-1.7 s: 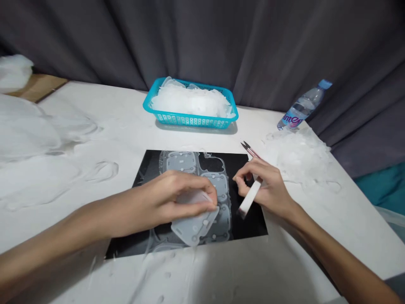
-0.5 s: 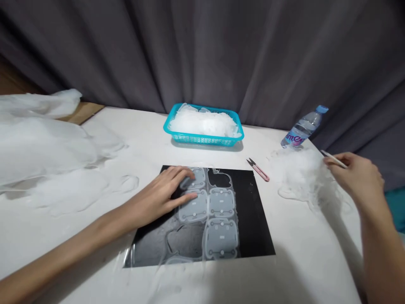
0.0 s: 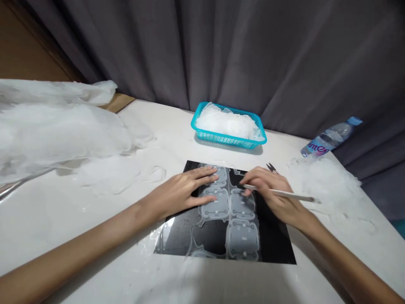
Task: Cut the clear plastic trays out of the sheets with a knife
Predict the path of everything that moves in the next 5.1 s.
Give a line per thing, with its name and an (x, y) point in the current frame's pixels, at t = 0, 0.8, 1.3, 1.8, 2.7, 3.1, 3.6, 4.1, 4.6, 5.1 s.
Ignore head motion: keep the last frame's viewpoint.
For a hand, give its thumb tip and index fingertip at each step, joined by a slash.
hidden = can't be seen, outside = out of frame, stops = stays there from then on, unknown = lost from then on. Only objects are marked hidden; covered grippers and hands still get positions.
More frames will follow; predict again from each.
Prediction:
white craft knife: (278, 193) (245, 187) (243, 189) (252, 191) (240, 207) (269, 163) (268, 177) (255, 218) (248, 205) (254, 206)
clear plastic sheet of molded trays: (225, 215) (225, 215) (225, 215) (225, 215) (222, 214) (223, 215) (224, 219) (220, 227) (222, 225) (223, 222)
clear plastic tray: (215, 204) (215, 204) (215, 204) (215, 204) (215, 204) (212, 196) (212, 183) (204, 172) (204, 182) (204, 192)
left hand: (215, 200)/(219, 177) (216, 200)/(221, 175) (216, 200)/(221, 176) (216, 199)/(220, 175) (215, 184)/(202, 172) (215, 188)/(201, 198) (222, 190)/(223, 175) (216, 178)/(216, 174) (216, 179)/(205, 182) (219, 195)/(204, 188)
right hand: (252, 181)/(242, 187) (221, 189)/(220, 190) (222, 189)/(220, 191) (229, 189)/(228, 191) (221, 188)/(214, 180) (252, 152)/(246, 154) (235, 182)/(224, 177) (227, 188)/(230, 195) (219, 189)/(220, 192) (227, 189)/(224, 193)

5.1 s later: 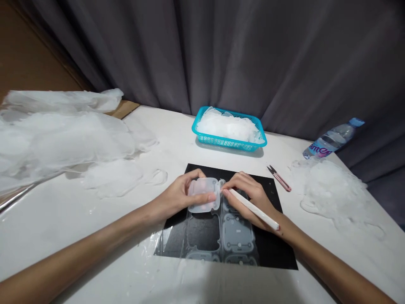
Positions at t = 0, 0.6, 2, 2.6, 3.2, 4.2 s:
white craft knife: (252, 209) (267, 188) (270, 223) (269, 215) (267, 193) (267, 200)
clear plastic tray: (204, 194) (209, 204) (211, 200) (219, 203) (220, 195) (215, 200)
left hand: (218, 197)/(204, 190) (218, 202)/(211, 197) (216, 206)/(216, 202) (218, 198)/(217, 198) (203, 175)/(220, 188) (215, 197)/(215, 175)
right hand: (226, 192)/(223, 195) (242, 169)/(237, 171) (229, 205)/(227, 204) (233, 195)/(236, 200) (231, 183)/(234, 191) (231, 204)/(237, 212)

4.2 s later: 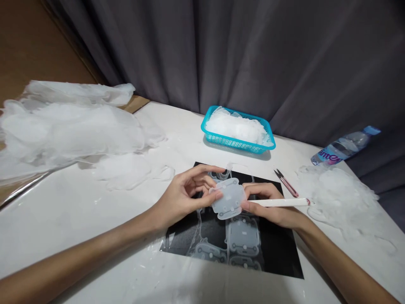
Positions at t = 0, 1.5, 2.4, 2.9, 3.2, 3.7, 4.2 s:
white craft knife: (277, 203) (292, 221) (282, 226) (281, 232) (285, 230) (288, 235) (282, 228)
clear plastic sheet of molded trays: (227, 228) (227, 215) stops
left hand: (225, 196)/(225, 174) (245, 221)/(251, 197) stops
right hand: (240, 204)/(245, 213) (264, 211)/(259, 211) (254, 216)/(249, 214) (255, 216)/(248, 216) (258, 217)/(252, 216) (261, 215)/(255, 216) (257, 217)/(249, 215)

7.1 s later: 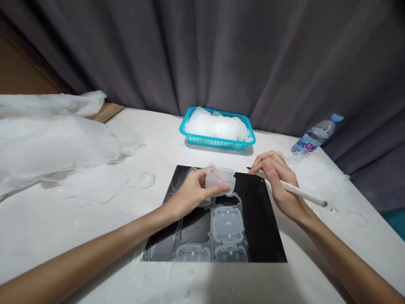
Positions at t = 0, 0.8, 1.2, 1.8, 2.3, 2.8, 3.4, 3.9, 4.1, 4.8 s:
white craft knife: (291, 187) (251, 205) (247, 205) (241, 213) (248, 193) (235, 201) (272, 187) (248, 200) (250, 193) (240, 204)
clear plastic tray: (220, 182) (215, 187) (214, 189) (213, 195) (208, 199) (207, 150) hidden hidden hidden hidden
clear plastic tray: (201, 183) (201, 183) (201, 183) (201, 183) (201, 183) (201, 183) (216, 190) (210, 184) stops
left hand: (233, 186)/(227, 185) (228, 185)/(219, 174) (227, 188)/(220, 174) (228, 196)/(221, 182) (223, 203)/(219, 192) (218, 142)/(213, 143) (212, 211)/(222, 194) (208, 205)/(220, 189) (207, 201)/(219, 193) (205, 198)/(221, 190)
right hand: (263, 163)/(251, 175) (229, 192)/(226, 186) (229, 190)/(227, 191) (232, 192)/(230, 194) (242, 182)/(238, 169) (231, 186)/(230, 181) (270, 170)/(242, 177) (221, 195)/(223, 195) (224, 193)/(224, 194) (218, 201)/(214, 202)

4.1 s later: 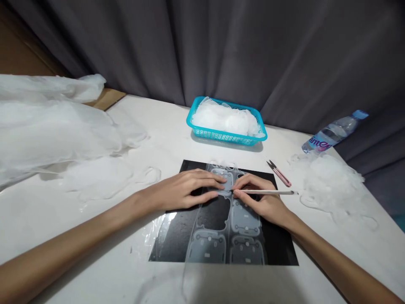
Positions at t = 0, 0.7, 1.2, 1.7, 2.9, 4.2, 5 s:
white craft knife: (263, 193) (253, 204) (252, 208) (266, 204) (255, 218) (288, 164) (328, 184)
clear plastic tray: (221, 182) (221, 182) (221, 182) (221, 182) (221, 182) (239, 161) (232, 184)
left hand: (217, 199)/(228, 191) (214, 195)/(231, 188) (214, 194)/(231, 188) (214, 194)/(232, 185) (213, 194)/(232, 187) (218, 190)/(214, 197) (243, 187)/(233, 191)
right hand: (235, 191)/(235, 192) (228, 200)/(225, 200) (229, 201)/(223, 202) (237, 201)/(233, 202) (229, 201)/(227, 201) (265, 152)/(259, 153) (311, 149)/(265, 164)

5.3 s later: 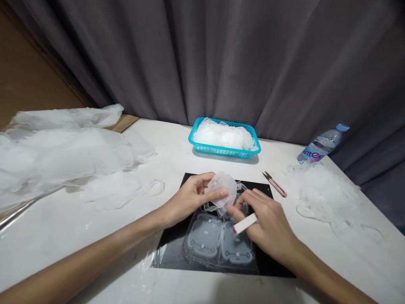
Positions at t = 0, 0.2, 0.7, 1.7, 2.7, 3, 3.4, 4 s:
white craft knife: (245, 223) (243, 223) (248, 210) (252, 212) (252, 217) (250, 209) (278, 201) (273, 220)
clear plastic sheet of molded trays: (221, 231) (221, 231) (221, 231) (222, 229) (223, 229) (222, 224) stops
clear plastic tray: (221, 189) (220, 189) (217, 190) (219, 196) (216, 195) (203, 177) hidden hidden
left hand: (232, 193)/(229, 192) (229, 193)/(226, 189) (230, 191)/(220, 190) (231, 200)/(225, 195) (228, 200)/(223, 195) (212, 178)/(208, 175) (237, 227)/(241, 209) (239, 232)/(244, 207)
right hand: (231, 204)/(241, 214) (224, 210)/(228, 205) (230, 201)/(229, 204) (235, 204)/(233, 204) (233, 207)/(232, 203) (239, 197)/(240, 199) (262, 189)/(248, 203) (248, 218)/(243, 220)

